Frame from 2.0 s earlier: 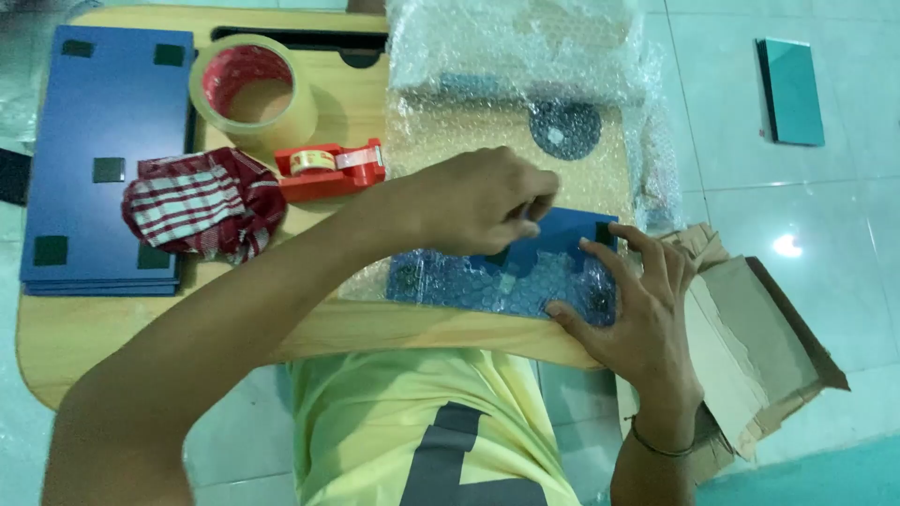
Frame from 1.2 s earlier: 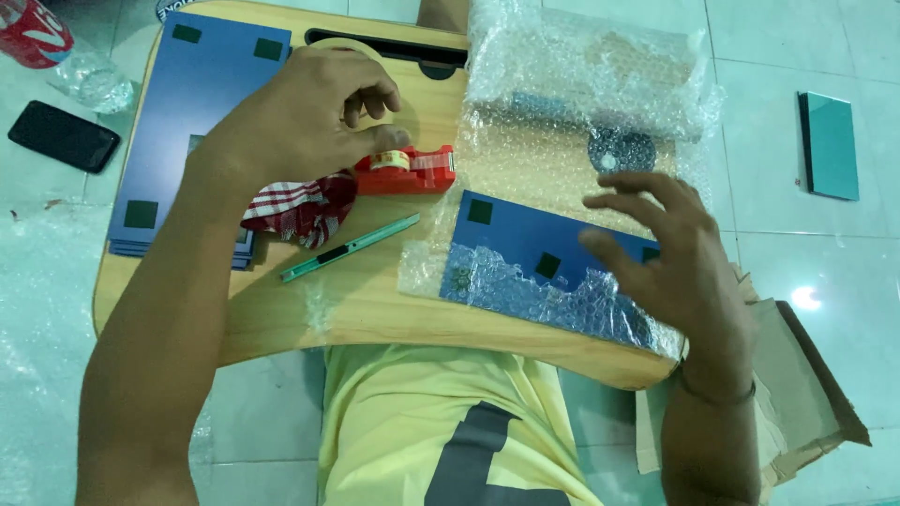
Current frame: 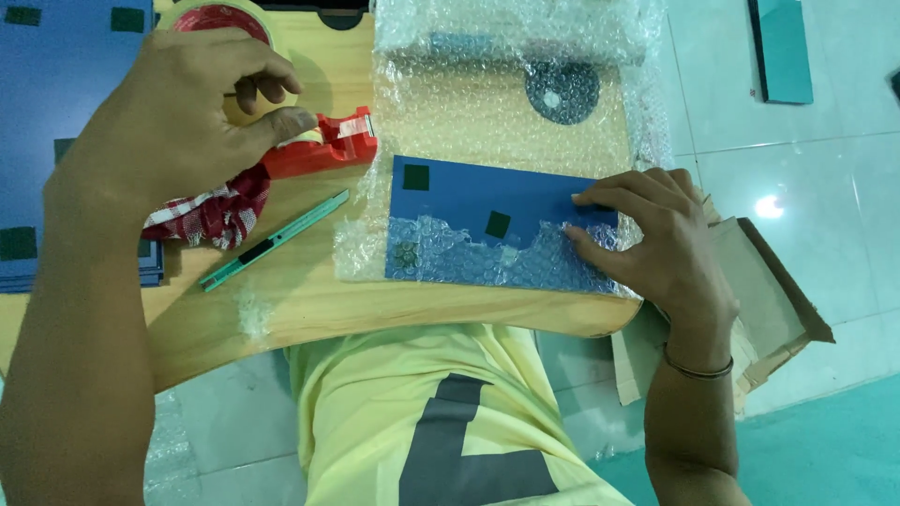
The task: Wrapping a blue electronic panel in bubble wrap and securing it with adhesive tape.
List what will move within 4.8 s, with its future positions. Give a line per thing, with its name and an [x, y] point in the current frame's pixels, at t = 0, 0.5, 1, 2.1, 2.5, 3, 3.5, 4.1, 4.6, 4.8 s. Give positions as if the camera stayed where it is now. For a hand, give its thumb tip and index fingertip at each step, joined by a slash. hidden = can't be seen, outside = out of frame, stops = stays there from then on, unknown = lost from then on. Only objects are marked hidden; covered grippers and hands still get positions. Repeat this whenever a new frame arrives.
bubble wrap sheet: [499, 171] [498, 171] [498, 171] [505, 170] [516, 172] [525, 167] [486, 190] stops
red tape dispenser: [323, 143] [323, 143] [323, 143] [323, 143] [323, 143] [323, 143] [323, 143] [366, 136] [357, 124] [356, 123]
left hand: [301, 118]/[284, 79] [299, 123]/[278, 81] [296, 129]/[282, 88] [430, 295]/[397, 236] [417, 288]/[415, 232] [432, 302]/[426, 267] [349, 180]/[305, 87] [339, 138]/[330, 105] [345, 149]/[322, 102] [343, 149]/[324, 99]
right hand: [569, 238]/[582, 202] [567, 253]/[580, 200] [571, 248]/[580, 202] [566, 263]/[605, 194] [617, 254]/[637, 227] [610, 270]/[623, 243] [496, 170]/[503, 137] [360, 149]/[373, 139] [392, 123]/[405, 133] [404, 113]/[412, 126]

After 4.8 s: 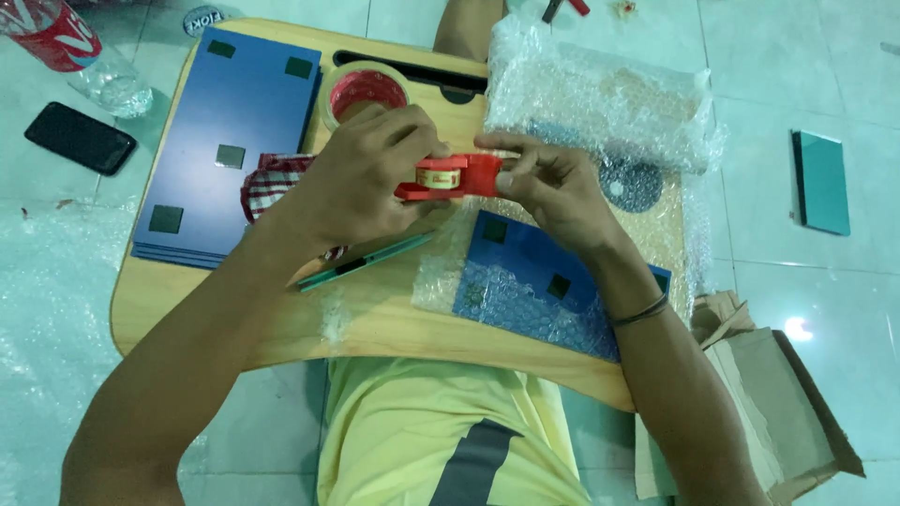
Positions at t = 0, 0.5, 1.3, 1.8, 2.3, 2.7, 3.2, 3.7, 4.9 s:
red tape dispenser: [453, 177] [446, 177] [453, 186] [449, 186] [447, 183] [449, 189] [445, 186] [443, 181] [419, 157]
left hand: [444, 196]/[444, 156] [433, 204]/[433, 153] [439, 220]/[447, 163] [427, 226]/[438, 160] [422, 213]/[436, 157] [431, 224]/[437, 161] [430, 225]/[438, 157] [432, 205]/[439, 148] [426, 203]/[419, 128]
right hand: [505, 177]/[507, 188] [508, 182]/[507, 189] [517, 200]/[523, 203] [521, 186]/[525, 196] [510, 196]/[519, 202] [519, 190]/[512, 202] [510, 199]/[517, 205] [494, 205]/[504, 211] [545, 196]/[534, 196]

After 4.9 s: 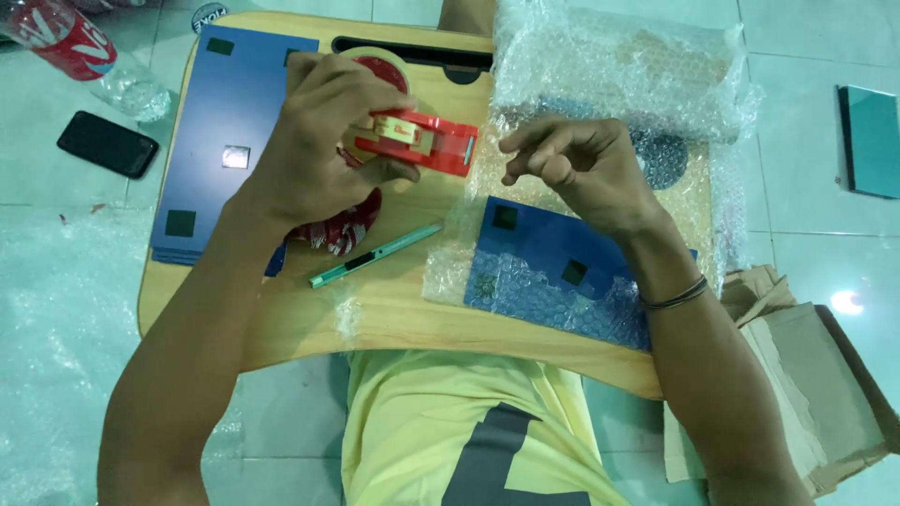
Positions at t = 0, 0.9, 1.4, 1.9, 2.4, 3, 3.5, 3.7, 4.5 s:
bubble wrap sheet: [574, 231] [574, 231] [574, 231] [574, 231] [574, 231] [574, 231] [622, 220] [616, 220] [605, 217]
red tape dispenser: [418, 141] [421, 197] stops
left hand: [427, 187]/[415, 110] [505, 192]/[490, 141] [696, 283]/[699, 296] [739, 308]/[718, 301] [712, 282]/[691, 291] [695, 267]/[674, 272] [667, 282]/[680, 244] [671, 272]/[682, 248] [664, 278]/[676, 254]
right hand: [548, 172]/[539, 173] [509, 188]/[514, 162] [696, 321]/[684, 244] [704, 320]/[723, 302] [705, 306]/[711, 295] [699, 305]/[707, 290] [658, 328]/[680, 296] [661, 335]/[676, 301] [659, 331]/[682, 292]

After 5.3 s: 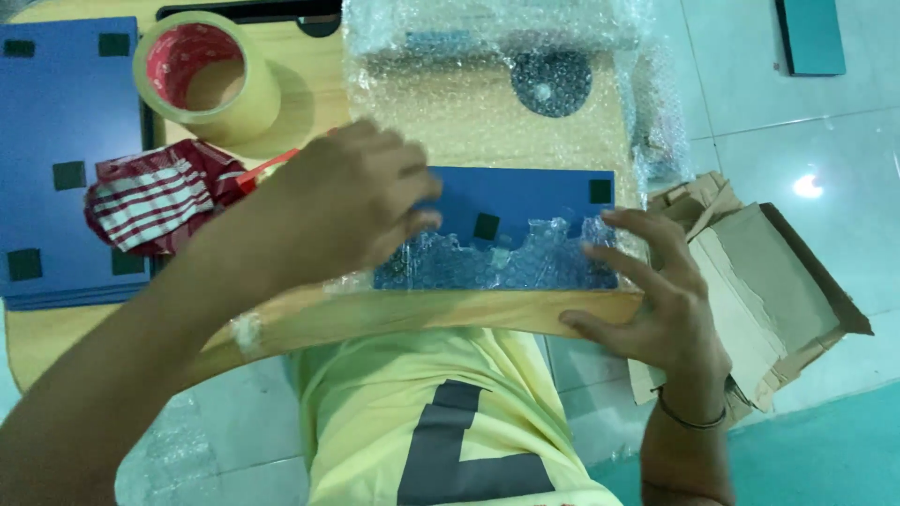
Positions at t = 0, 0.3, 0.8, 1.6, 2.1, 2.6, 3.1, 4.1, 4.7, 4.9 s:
blue panel with mirrored face: [492, 229] [470, 229] [474, 234] [485, 233] [502, 277] [502, 264] [503, 281] stops
bubble wrap sheet: [492, 171] [464, 173] [468, 175] [477, 177] [482, 194] [492, 222] [496, 242] [499, 255] [503, 276] [501, 279]
left hand: [432, 214]/[426, 194] [371, 329]/[370, 279] [364, 321]/[369, 280] [345, 289]/[373, 269] [341, 277]/[374, 252] [352, 247]/[391, 206] [351, 252]/[392, 225] [400, 273]/[440, 120] [379, 249]/[414, 228] [383, 265]/[399, 256]
right hand: [563, 316]/[584, 251] [582, 317]/[591, 248] [601, 309]/[601, 259] [644, 283]/[624, 252] [687, 249]/[690, 244] [642, 194]/[619, 200] [625, 224]/[618, 200] [568, 257]/[561, 137] [572, 242]/[590, 222] [584, 241]/[589, 227]

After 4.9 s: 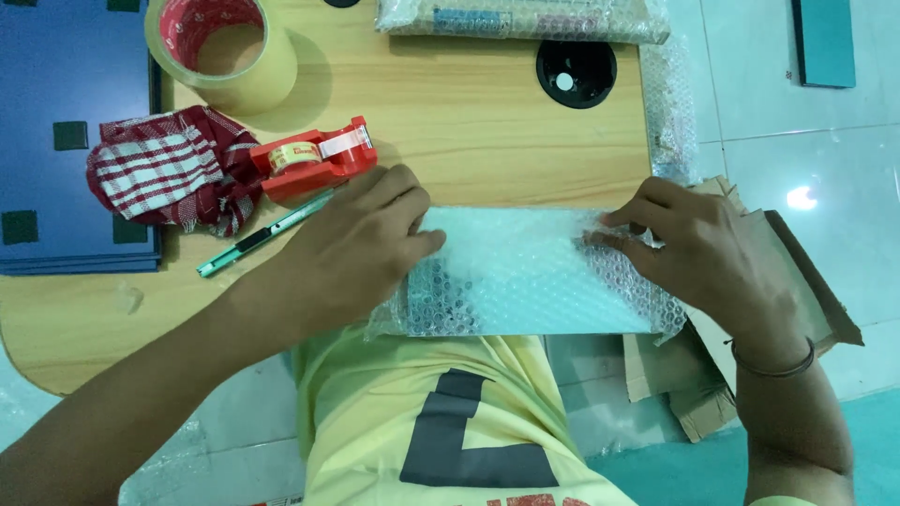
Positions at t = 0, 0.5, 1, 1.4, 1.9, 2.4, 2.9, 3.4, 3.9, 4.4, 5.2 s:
red tape dispenser: [314, 160] [314, 160] [314, 160] [314, 160] [314, 160] [314, 160] [314, 160] [314, 160] [350, 160] [356, 120] [347, 95]
left hand: [411, 245]/[426, 238] [389, 277]/[429, 245] [381, 287]/[428, 248] [387, 285]/[428, 246] [389, 287]/[426, 247] [407, 346]/[425, 277] [397, 343]/[400, 331] [377, 302]/[372, 289] [355, 195]/[344, 116] [336, 142]/[363, 81] [306, 115]/[324, 49]
right hand: [609, 240]/[616, 226] [621, 257]/[628, 225] [663, 271]/[670, 247] [660, 289]/[654, 266] [504, 335]/[515, 238] [515, 335]/[518, 250] [505, 334]/[495, 239] [477, 346]/[448, 274] [473, 249]/[451, 177] [393, 140]/[405, 127] [426, 97]/[439, 109]

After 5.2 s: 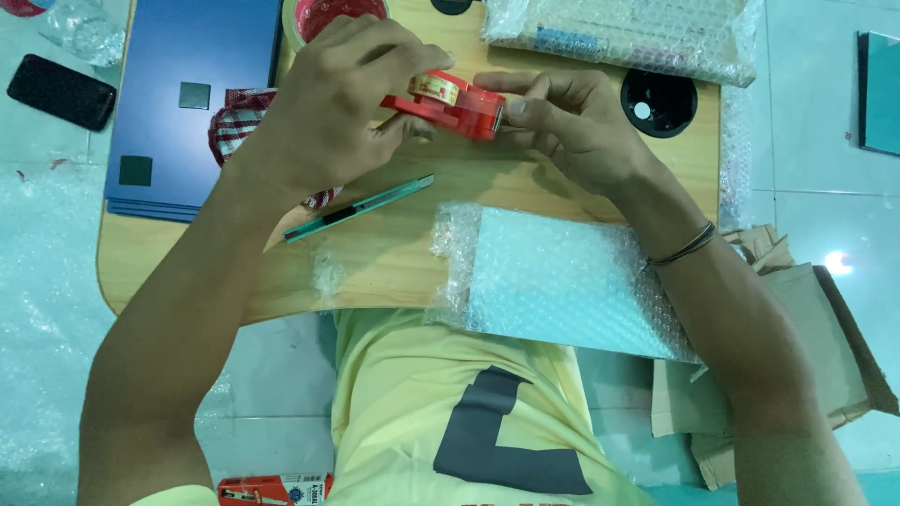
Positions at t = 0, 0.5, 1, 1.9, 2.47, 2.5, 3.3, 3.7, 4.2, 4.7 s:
red tape dispenser: [450, 103] [456, 94] [458, 97] [464, 102] [454, 93] [449, 89] [450, 140] [465, 148] stops
left hand: [407, 117]/[444, 60] [428, 115]/[438, 51] [419, 124]/[442, 58] [414, 117]/[446, 58] [425, 114]/[437, 44] [427, 112]/[435, 41] [473, 170]/[456, 103] [497, 176]/[484, 126] [491, 166]/[475, 151] [484, 148]/[475, 152]
right hand: [519, 113]/[529, 125] [529, 105]/[538, 121] [529, 105]/[534, 122] [530, 123]/[535, 126] [549, 116]/[546, 125] [552, 116]/[551, 124] [530, 131]/[502, 115] [524, 161]/[501, 140] [513, 199]/[482, 170] [516, 189]/[483, 157]

